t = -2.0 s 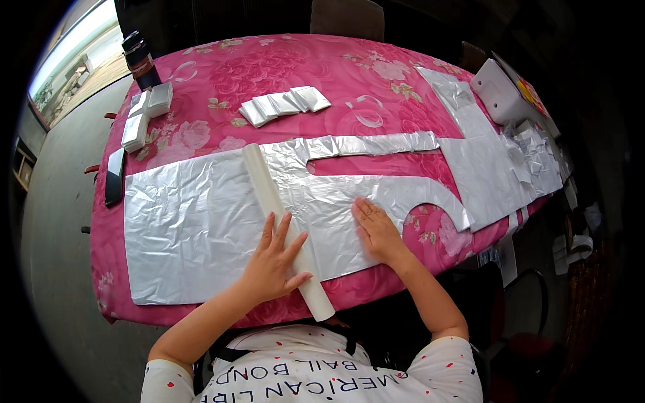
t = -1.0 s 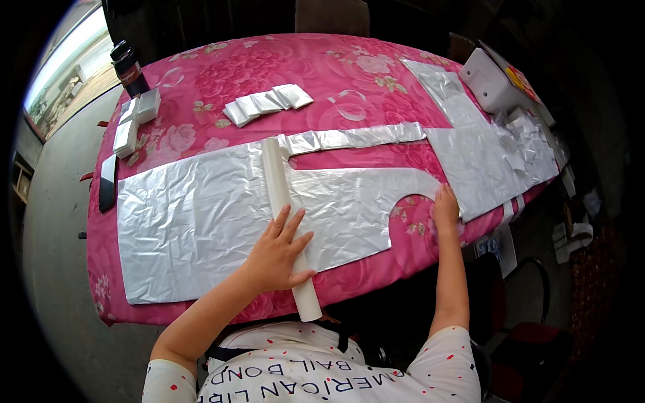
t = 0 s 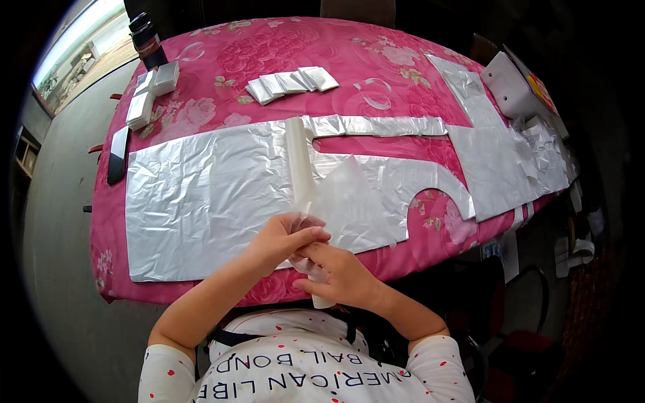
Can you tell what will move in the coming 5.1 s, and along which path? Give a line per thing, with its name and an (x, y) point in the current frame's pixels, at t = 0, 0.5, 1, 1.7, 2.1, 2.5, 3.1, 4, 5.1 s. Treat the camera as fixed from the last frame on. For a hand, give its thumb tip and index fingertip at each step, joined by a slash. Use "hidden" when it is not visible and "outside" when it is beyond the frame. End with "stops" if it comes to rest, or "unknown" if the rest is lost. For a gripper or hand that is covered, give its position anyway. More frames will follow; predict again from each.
thin translucent plastic apron: (267, 196) (230, 206) (227, 204) (227, 204) (234, 200) (240, 201) (228, 201) (226, 205) (219, 205)
left hand: (316, 228)/(319, 223) (177, 222)/(180, 225) (223, 215)/(222, 187) (295, 218)/(290, 186) (296, 216)/(292, 186) unknown
right hand: (297, 284)/(294, 251) (313, 293)/(337, 283) (320, 295)/(333, 288) (312, 261)/(334, 269) (310, 129)/(302, 143) (416, 103)/(409, 98) (151, 198)/(164, 195) (320, 131)/(336, 107) (314, 252)/(305, 213)

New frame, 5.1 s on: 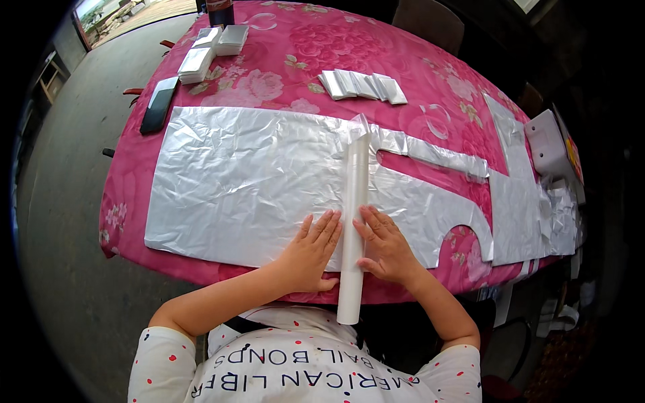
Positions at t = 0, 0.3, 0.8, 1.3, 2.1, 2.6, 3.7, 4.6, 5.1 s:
white plastic rolling tube: (355, 228) (302, 215) (215, 202) (170, 194) (250, 211) (253, 266) (252, 306) (303, 225) (373, 189)
thin translucent plastic apron: (267, 189) (243, 184) (210, 188) (184, 184) (264, 184) (271, 235) (375, 198) (315, 192) (311, 211)
left hand: (336, 277)/(338, 224) (263, 273)/(273, 257) (194, 286)/(197, 279) (188, 283)/(166, 255) (233, 275)/(238, 260) (227, 308)/(248, 316) (207, 335)/(217, 328) (296, 306)/(306, 256) (307, 314)/(319, 270)
right hand: (355, 261)/(355, 220) (263, 277)/(247, 242) (229, 220)/(215, 191) (159, 184)/(163, 149) (224, 212)/(244, 190) (328, 166)/(327, 160) (434, 155)/(432, 156) (356, 139)/(369, 128) (379, 212)/(386, 184)

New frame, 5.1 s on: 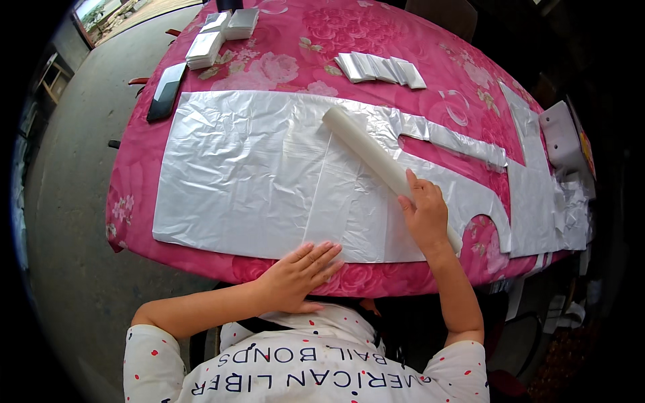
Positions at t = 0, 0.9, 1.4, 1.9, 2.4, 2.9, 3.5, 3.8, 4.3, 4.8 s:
white plastic rolling tube: (395, 176) (344, 128) stops
thin translucent plastic apron: (331, 199) (332, 204) (328, 229) (331, 254) (336, 176) (337, 178) (340, 187) (340, 227) (341, 193) (342, 190)
left hand: (325, 308)/(339, 262) (321, 297)/(346, 280) (302, 283)/(324, 273) (309, 260)/(331, 234) (323, 199)/(310, 161) (341, 239)/(334, 194) (318, 207)/(333, 186) (311, 243)/(336, 223) (325, 207)/(317, 173) (348, 219)/(358, 179)
right hand: (401, 200)/(409, 171) (355, 141)/(351, 116) (351, 237)/(328, 220) (349, 237)/(337, 225) (347, 197)/(347, 205) (349, 212)/(358, 186) (357, 193)/(342, 174) (357, 227)/(346, 217) (357, 203)/(356, 205) (355, 197)/(358, 207)

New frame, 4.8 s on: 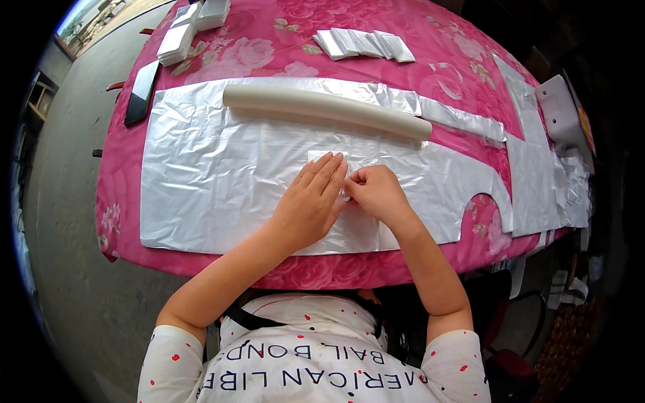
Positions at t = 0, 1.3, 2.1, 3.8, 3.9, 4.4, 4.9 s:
white plastic rolling tube: (330, 108) (330, 108) (330, 108) (354, 194) (355, 196) (360, 202) (365, 209)
thin translucent plastic apron: (290, 169) (290, 169) (317, 162) (346, 171) (346, 171) (334, 170) (328, 175)
left hand: (337, 207)/(344, 163) (251, 291)/(259, 288) (233, 273)/(233, 259) (368, 250)/(372, 205) (369, 252)/(375, 208) unknown
right hand: (343, 182)/(348, 192) (255, 237)/(267, 192) (333, 183)/(337, 172) (455, 183)/(458, 164) (466, 183)/(470, 166) (493, 188)/(495, 188) (407, 226)/(414, 214)

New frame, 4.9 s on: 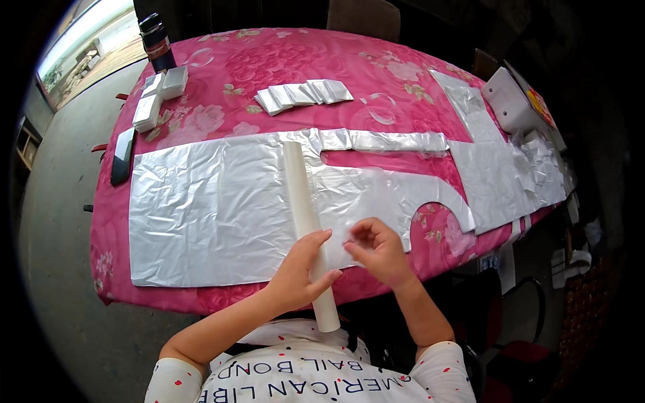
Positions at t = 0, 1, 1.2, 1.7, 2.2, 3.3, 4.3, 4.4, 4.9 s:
white plastic rolling tube: (308, 236) (322, 234) (322, 234) (320, 236) (319, 236) (318, 237) (186, 241) (176, 241) (154, 247)
thin translucent plastic apron: (270, 212) (235, 212) (229, 211) (229, 211) (227, 211) (223, 214) (173, 224) (171, 219) (154, 222)
left hand: (333, 270)/(326, 235) (194, 222)/(199, 202) (290, 236)/(291, 206) unknown
right hand: (349, 245)/(353, 233) (325, 304)/(338, 299) (325, 306)/(337, 301) (311, 229)/(325, 223) (329, 109)/(321, 97) (327, 242)/(322, 215) (188, 247)/(173, 223) (172, 250)/(157, 226) (134, 233)/(132, 196)

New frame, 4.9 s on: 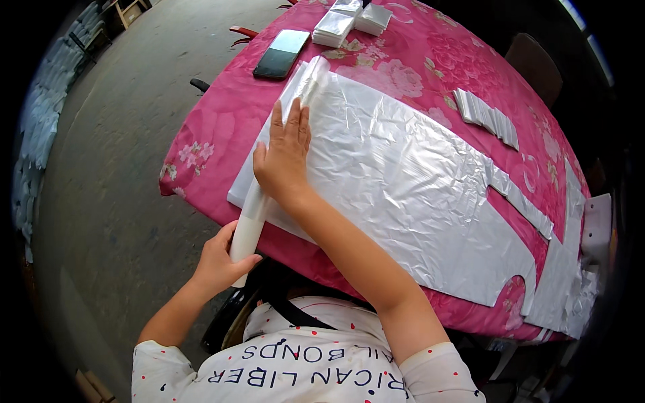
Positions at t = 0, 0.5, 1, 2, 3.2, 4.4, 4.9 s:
white plastic rolling tube: (273, 169) (358, 183) (384, 217) (348, 260) (378, 252) (489, 220) (421, 230)
thin translucent plastic apron: (282, 141) (376, 148) (395, 182) (379, 235) (415, 221) (406, 221) (401, 239)
left hand: (259, 260)/(250, 225) (323, 290)/(322, 270) (327, 313)/(346, 302) (319, 290)/(323, 298) (357, 255)/(376, 237) (362, 314)/(397, 284) (369, 299)/(397, 292)
right hand: (262, 143)/(286, 103) (364, 157)/(365, 137) (392, 206)/(381, 176) (447, 188)/(438, 188) (467, 176)/(464, 179) (478, 236)/(493, 214) (425, 244)/(428, 219)

